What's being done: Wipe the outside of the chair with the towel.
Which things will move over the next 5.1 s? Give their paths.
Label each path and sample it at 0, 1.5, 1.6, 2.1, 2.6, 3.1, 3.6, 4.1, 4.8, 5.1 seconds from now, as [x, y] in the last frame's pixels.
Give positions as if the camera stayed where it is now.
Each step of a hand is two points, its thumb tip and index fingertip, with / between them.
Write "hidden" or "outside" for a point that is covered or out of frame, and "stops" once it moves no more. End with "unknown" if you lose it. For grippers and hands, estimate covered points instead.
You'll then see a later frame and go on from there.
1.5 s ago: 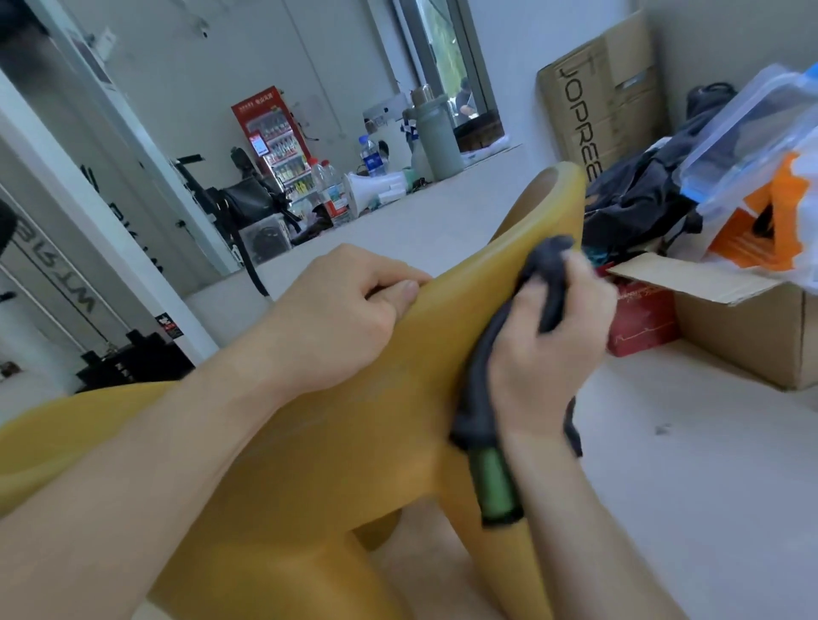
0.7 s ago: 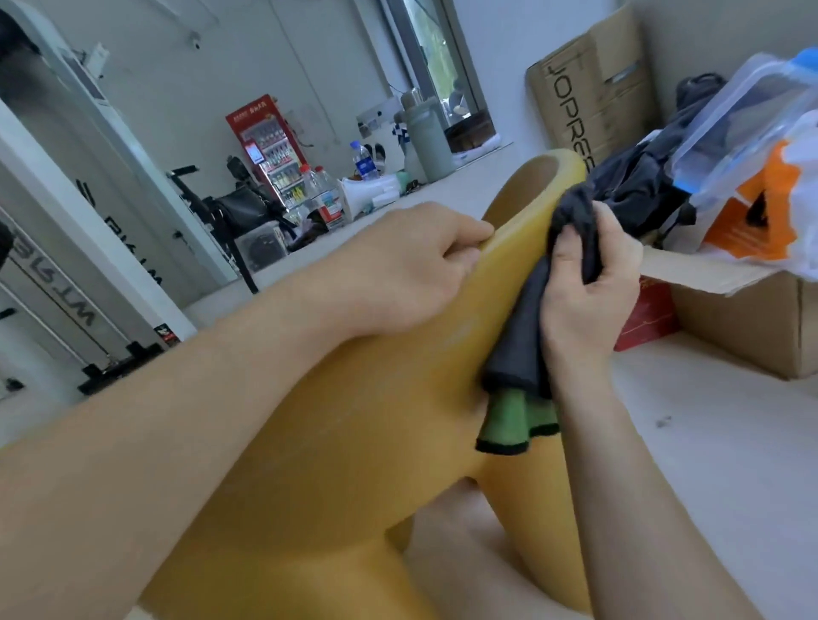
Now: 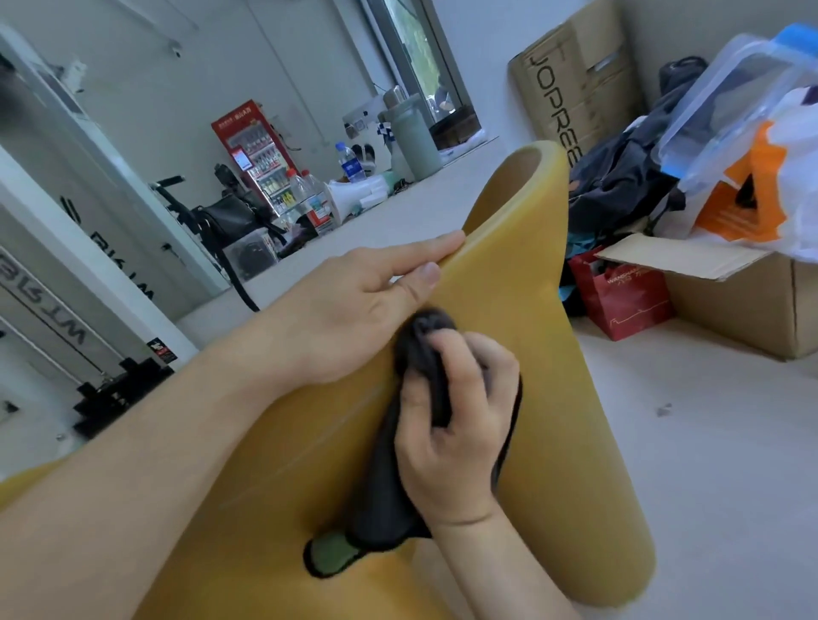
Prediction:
dark gray and green towel: [399, 441] [451, 428] [468, 443] [503, 368] [499, 295] [456, 344] [425, 376] [459, 493] [386, 468] [392, 467]
yellow plastic chair: [396, 422] [349, 451] [350, 445] [355, 434] [360, 412] [352, 425] [312, 457] [346, 449] [286, 495] [315, 472]
left hand: [446, 264]/[477, 232] [393, 287]/[434, 265] [393, 285]/[436, 262] [404, 276]/[442, 252] [399, 277]/[434, 262] [376, 285]/[368, 297] [335, 307]/[338, 305] [352, 319]/[354, 319] [312, 333]/[364, 320] [313, 315]/[360, 311]
right hand: [417, 359]/[426, 326] [462, 363]/[472, 334] [512, 367]/[531, 340] [538, 295]/[556, 275] [471, 202]/[466, 185] [378, 233]/[395, 278] [361, 258]/[378, 287] [492, 405]/[514, 381] [316, 349]/[328, 316] [426, 382]/[443, 367]

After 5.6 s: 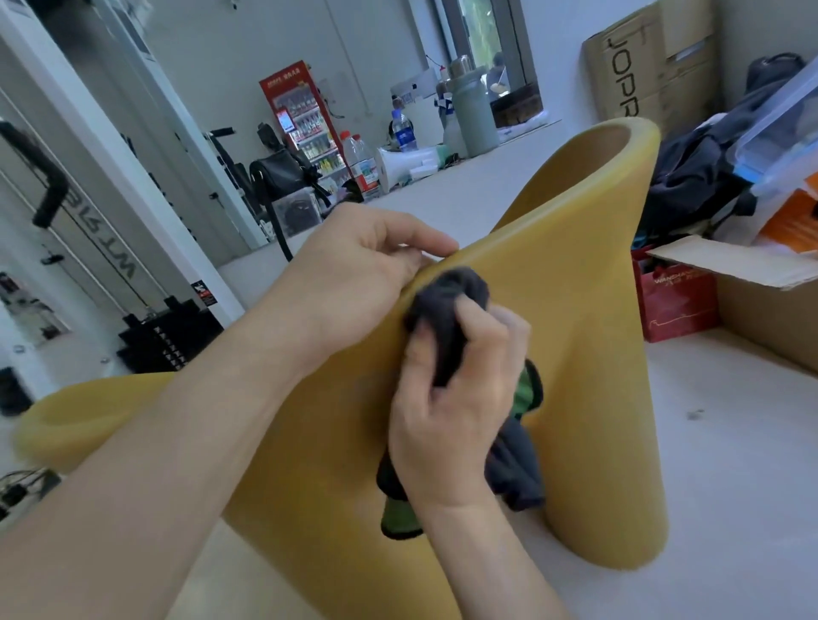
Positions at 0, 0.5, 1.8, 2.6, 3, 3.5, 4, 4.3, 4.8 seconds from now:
dark gray and green towel: [460, 390] [456, 409] [502, 448] [517, 387] [453, 449] [476, 470] [463, 490] [504, 446] [482, 413]
yellow plastic chair: [377, 390] [359, 407] [454, 372] [391, 412] [396, 424] [412, 391] [383, 416] [354, 425] [375, 407]
left hand: [409, 254]/[461, 253] [399, 264]/[366, 329] [499, 234]/[449, 284] [383, 291]/[372, 342] [424, 288]/[355, 357] [443, 270]/[378, 337] [443, 259]/[391, 322] [337, 317]/[338, 387] [436, 282]/[431, 314]
right hand: [440, 319]/[457, 303] [418, 308]/[434, 288] [547, 378]/[549, 364] [393, 277]/[393, 245] [537, 367]/[534, 350] [545, 409]/[543, 401] [504, 397]/[513, 380] [430, 376]/[446, 354] [507, 314]/[513, 314]

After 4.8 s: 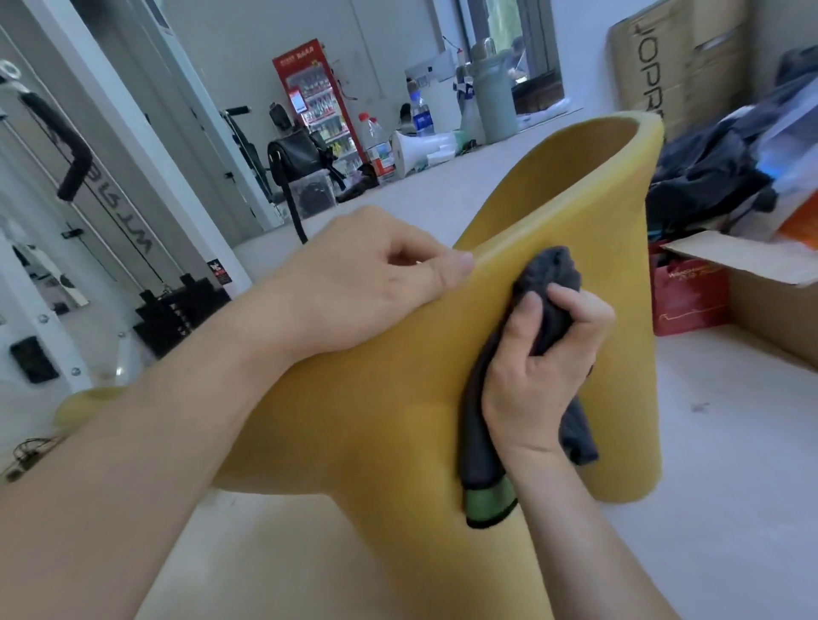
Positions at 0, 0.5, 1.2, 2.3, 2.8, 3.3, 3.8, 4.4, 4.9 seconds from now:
dark gray and green towel: [511, 384] [561, 356] [540, 388] [574, 380] [596, 347] [605, 329] [686, 305] [551, 427] [511, 403]
yellow plastic chair: [415, 371] [431, 362] [436, 366] [521, 324] [533, 302] [578, 284] [535, 327] [479, 347] [465, 331]
left hand: [481, 255]/[468, 287] [483, 258]/[491, 249] [513, 243]/[513, 230] [632, 211]/[662, 164] [633, 203]/[655, 158] [641, 194]/[674, 151] [666, 187]/[672, 156] [529, 243]/[441, 309] [360, 301]/[332, 366]
right hand: [540, 291]/[545, 291] [630, 236]/[629, 246] [489, 313]/[498, 304] [616, 329]/[610, 318] [631, 280]/[648, 265] [624, 292]/[657, 268] [674, 224]/[697, 254] [521, 286]/[543, 268] [432, 343]/[442, 311]

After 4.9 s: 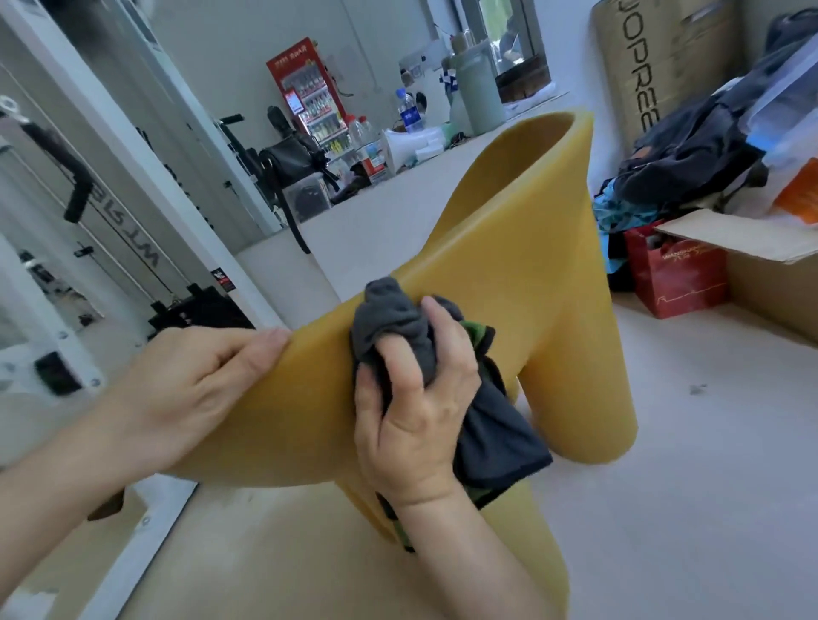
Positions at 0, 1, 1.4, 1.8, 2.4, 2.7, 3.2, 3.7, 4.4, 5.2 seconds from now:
dark gray and green towel: [447, 403] [473, 354] [473, 347] [475, 314] [482, 361] [544, 336] [545, 315] [486, 340] [431, 480] [411, 443]
yellow plastic chair: [403, 339] [359, 378] [362, 380] [374, 367] [392, 361] [387, 351] [388, 357] [381, 355] [414, 351] [399, 351]
left hand: [286, 322]/[288, 377] [440, 226]/[427, 271] [396, 291]/[375, 321] [446, 230]/[419, 282] [455, 217]/[427, 273] [461, 221]/[431, 274] [446, 224]/[459, 254] [383, 281]/[361, 338] [430, 233]/[412, 295] [423, 239]/[400, 304]
right hand: [374, 351]/[382, 321] [480, 289]/[498, 256] [495, 287]/[511, 262] [486, 242]/[505, 206] [504, 323]/[518, 296] [526, 266]/[536, 246] [529, 227]/[537, 206] [507, 269]/[526, 239] [488, 394]/[506, 384] [384, 356]/[398, 309]

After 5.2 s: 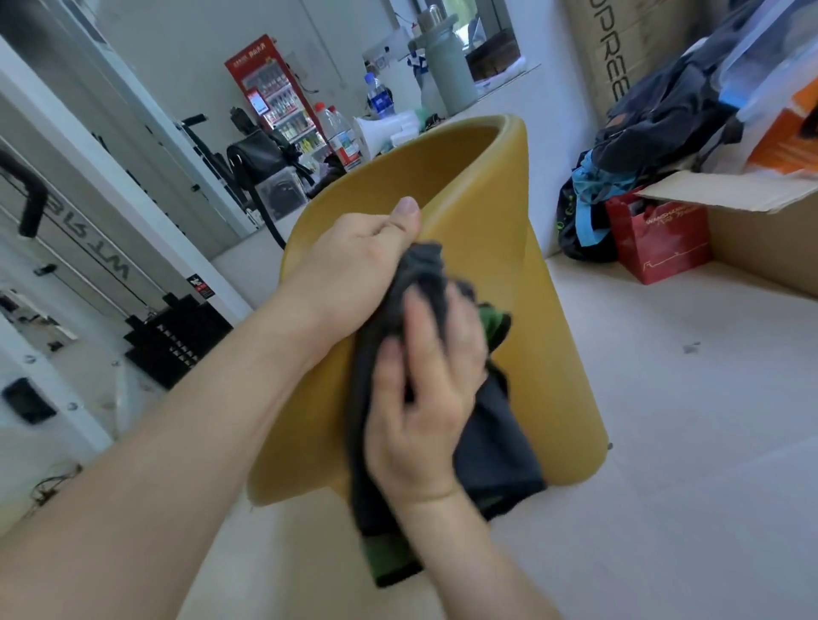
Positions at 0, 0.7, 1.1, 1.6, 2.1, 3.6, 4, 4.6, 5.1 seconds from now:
dark gray and green towel: [435, 415] [499, 374] [513, 352] [531, 315] [565, 336] [472, 427] [365, 511] [517, 350] [510, 439]
yellow plastic chair: [409, 320] [420, 326] [422, 312] [416, 309] [402, 291] [402, 309] [399, 317] [401, 300] [410, 286]
left hand: [428, 190]/[404, 271] [459, 160]/[452, 230] [500, 193]/[515, 213] [511, 235]/[497, 270] [547, 159]/[543, 207] [470, 293]/[471, 264] [363, 410]/[401, 409] [428, 381]/[440, 366] [596, 287]/[584, 255]
right hand: [395, 325]/[405, 272] [549, 289]/[544, 279] [545, 274]/[564, 241] [574, 217]/[579, 195] [553, 247]/[570, 195] [520, 359]/[534, 338] [439, 421]/[455, 412] [533, 324]/[553, 286] [566, 342]/[563, 327]

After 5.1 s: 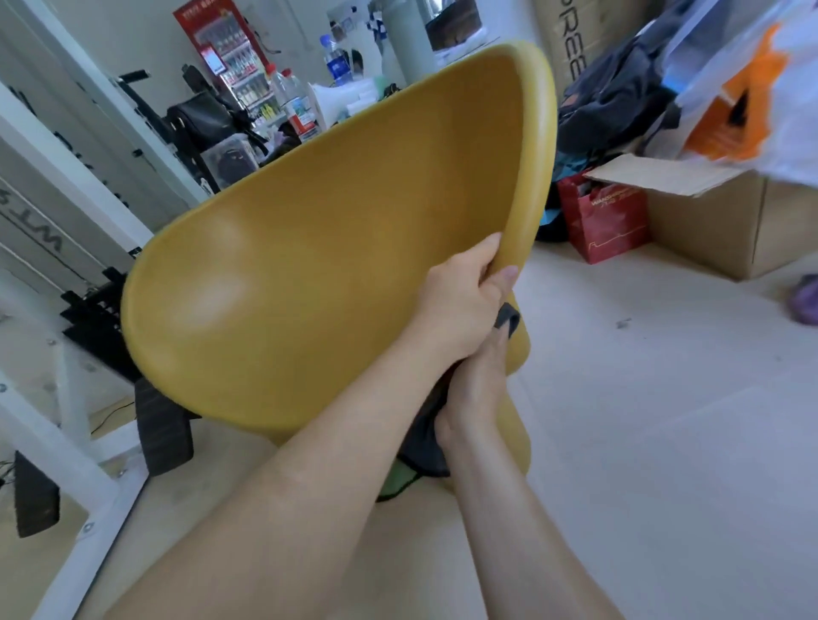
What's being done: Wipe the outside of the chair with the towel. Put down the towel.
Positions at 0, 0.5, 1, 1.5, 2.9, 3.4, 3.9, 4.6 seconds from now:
dark gray and green towel: [437, 409] [414, 429] [510, 380] [508, 341] [105, 134] hidden outside outside
yellow plastic chair: [358, 262] [359, 264] [352, 273] [344, 262] [330, 192] stops
left hand: [511, 264]/[506, 233] [413, 381]/[427, 346] [371, 413]/[375, 396] [413, 349]/[416, 322] [29, 133]/[42, 74] unknown
right hand: [489, 317]/[492, 303] [481, 352]/[501, 328] [476, 321]/[531, 295] [500, 292]/[521, 269] [205, 88]/[203, 106] unknown

